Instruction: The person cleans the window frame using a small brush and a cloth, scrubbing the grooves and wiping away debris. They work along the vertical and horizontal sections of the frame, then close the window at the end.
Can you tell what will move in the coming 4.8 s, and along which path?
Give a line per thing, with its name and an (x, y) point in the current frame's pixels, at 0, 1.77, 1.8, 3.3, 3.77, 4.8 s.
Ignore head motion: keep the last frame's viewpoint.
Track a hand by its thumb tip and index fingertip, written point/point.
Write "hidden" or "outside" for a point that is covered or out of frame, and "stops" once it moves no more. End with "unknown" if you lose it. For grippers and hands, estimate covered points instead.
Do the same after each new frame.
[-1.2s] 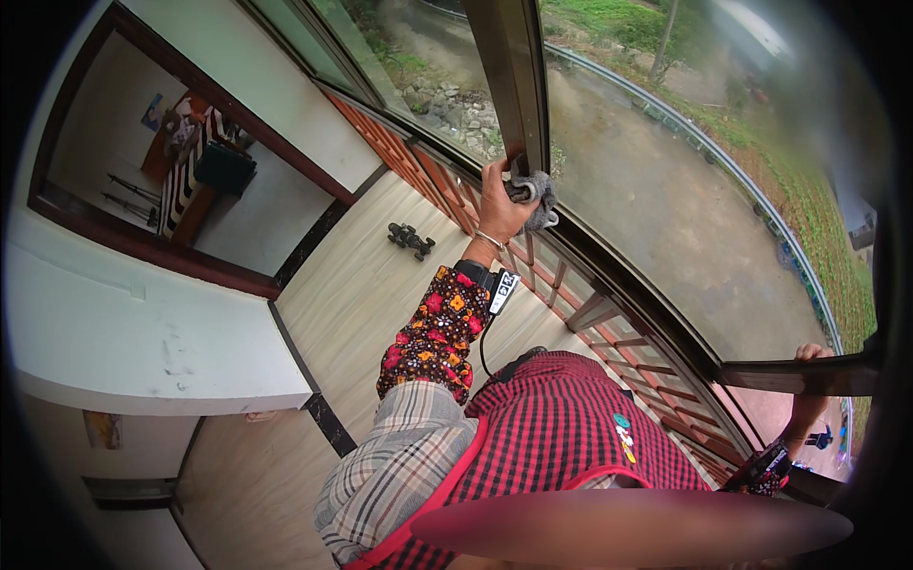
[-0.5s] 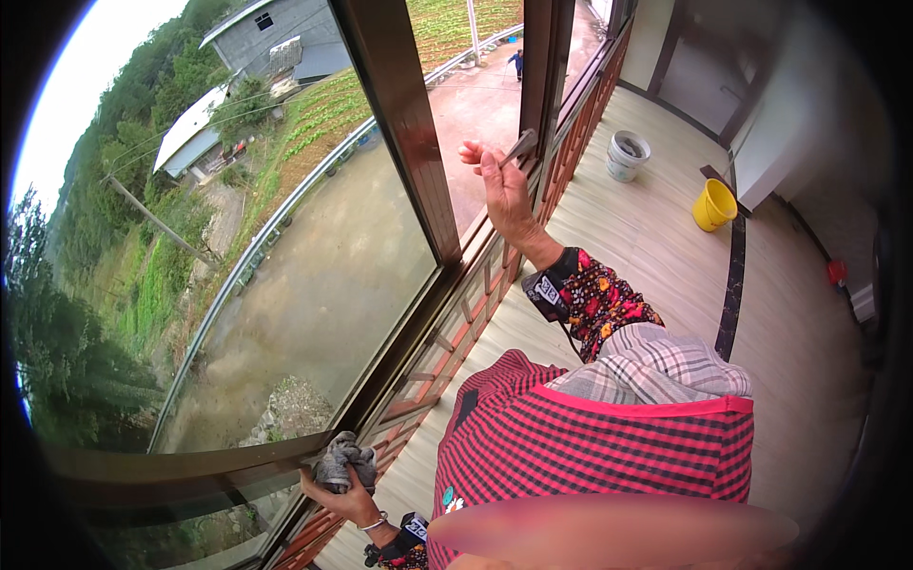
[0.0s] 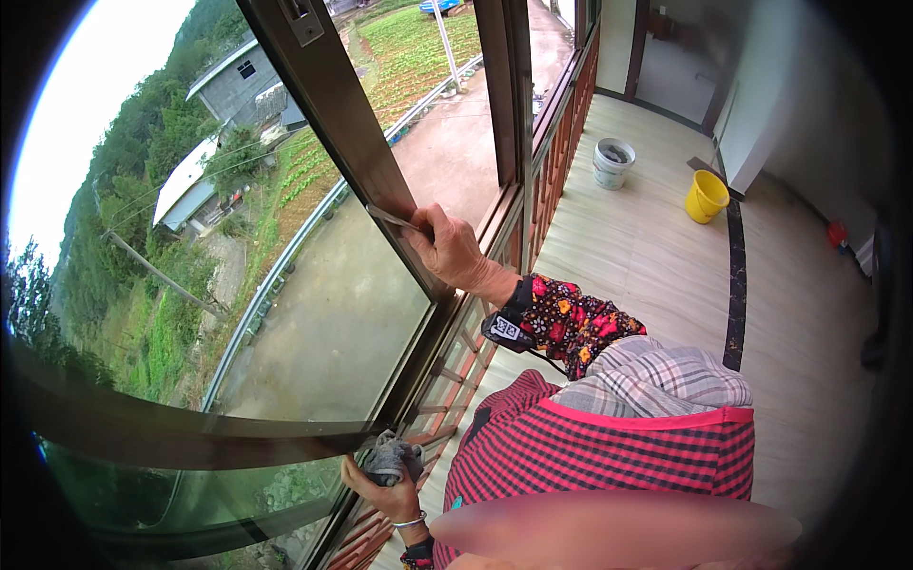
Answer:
gray cloth: (389, 459) (432, 425) (433, 423) (452, 397) (449, 394) (492, 407)
small thin brush: (395, 219) (441, 127) (440, 128) (442, 134) (448, 137) (444, 154)
brown-framed sliding window pane: (242, 306) (237, 244) (237, 245) (255, 287) (292, 441) (292, 441)
brown-framed sliding window pane: (200, 499) (157, 416) (158, 416) (197, 405) (158, 381) (305, 394)
left hand: (394, 461)/(343, 451) (444, 425)/(382, 394) (444, 425)/(383, 393) (456, 399)/(405, 367) (459, 396)/(405, 364) (495, 420)/(483, 390)
right hand: (409, 226)/(420, 218) (445, 145)/(463, 138) (446, 146)/(463, 138) (444, 151)/(461, 147) (443, 149)/(460, 148) (440, 176)/(442, 161)

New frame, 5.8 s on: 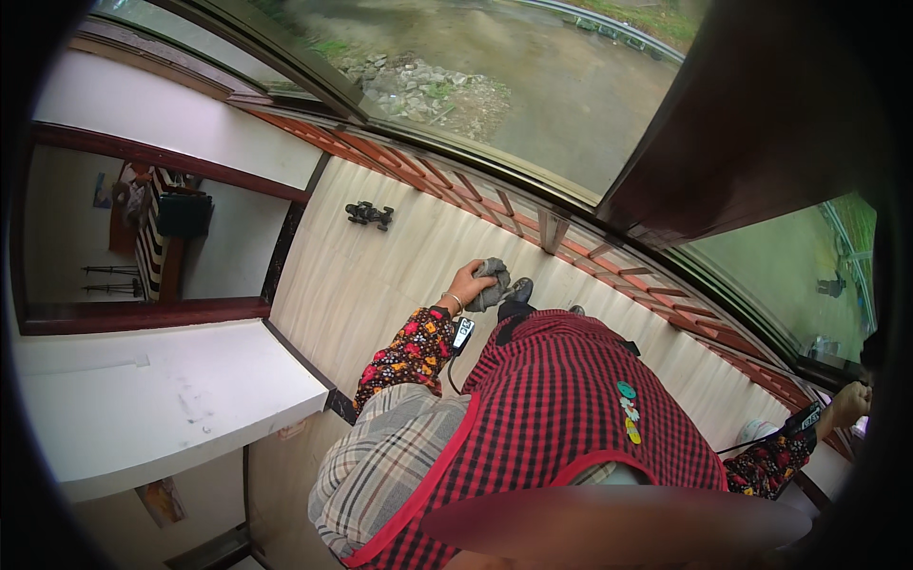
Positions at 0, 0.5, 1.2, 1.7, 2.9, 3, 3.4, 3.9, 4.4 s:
gray cloth: (489, 282) (476, 281) hidden hidden (686, 372) (694, 369) hidden hidden hidden
brown-framed sliding window pane: (778, 242) (781, 248) (850, 131) hidden (840, 171) (840, 171) hidden hidden hidden
left hand: (495, 280)/(490, 265) (478, 277)/(475, 262) (548, 246)/(553, 237) (563, 256)/(568, 247) (692, 376)/(692, 366) (699, 375)/(698, 365) (755, 385)/(757, 374) (807, 401)/(810, 388) (811, 405)/(816, 391)

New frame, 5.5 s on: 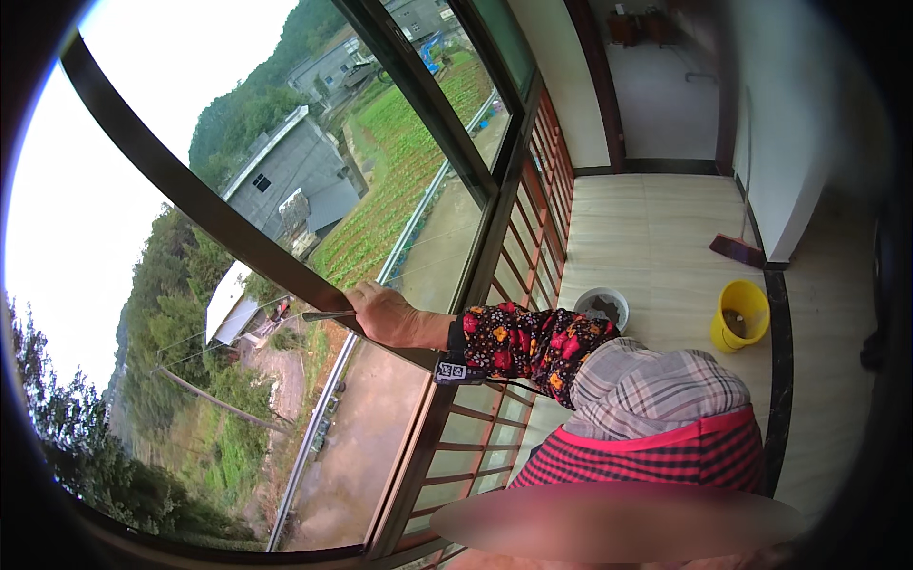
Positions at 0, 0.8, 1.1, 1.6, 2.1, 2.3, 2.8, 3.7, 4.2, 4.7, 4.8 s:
gray cloth: hidden hidden hidden hidden (398, 487) (373, 517) (379, 569) (385, 500) (420, 461) (412, 432) (399, 431)
small thin brush: (330, 315) (303, 366) (303, 379) (301, 388) (426, 162) (437, 118) (403, 149) (397, 203) (417, 163) (433, 158) (434, 161)
brown-framed sliding window pane: (307, 164) (279, 161) (280, 170) (274, 183) (255, 222) (223, 269) (192, 361) (234, 243) (269, 251) (312, 269) (329, 256)
brown-framed sliding window pane: (449, 71) (449, 71) (449, 71) (449, 71) (449, 71) (420, 60) (390, 86) (366, 225) stops
left hand: (469, 475)/(453, 463) (466, 473)/(449, 460) (466, 476)/(447, 464) (460, 485)/(439, 472) (397, 495)/(363, 481) (371, 514)/(323, 510) (377, 555)/(330, 558) (386, 506)/(333, 487) (420, 460)/(369, 437) (403, 432)/(389, 406) (386, 430)/(381, 410)
right hand: (358, 315)/(349, 298) (337, 358)/(329, 343) (336, 369)/(327, 354) (331, 377)/(318, 360) (431, 177)/(419, 169) (437, 144)/(426, 139) (414, 169)/(400, 167) (416, 209)/(398, 177) (434, 177)/(424, 148) (449, 174)/(439, 149) (449, 175)/(439, 150)

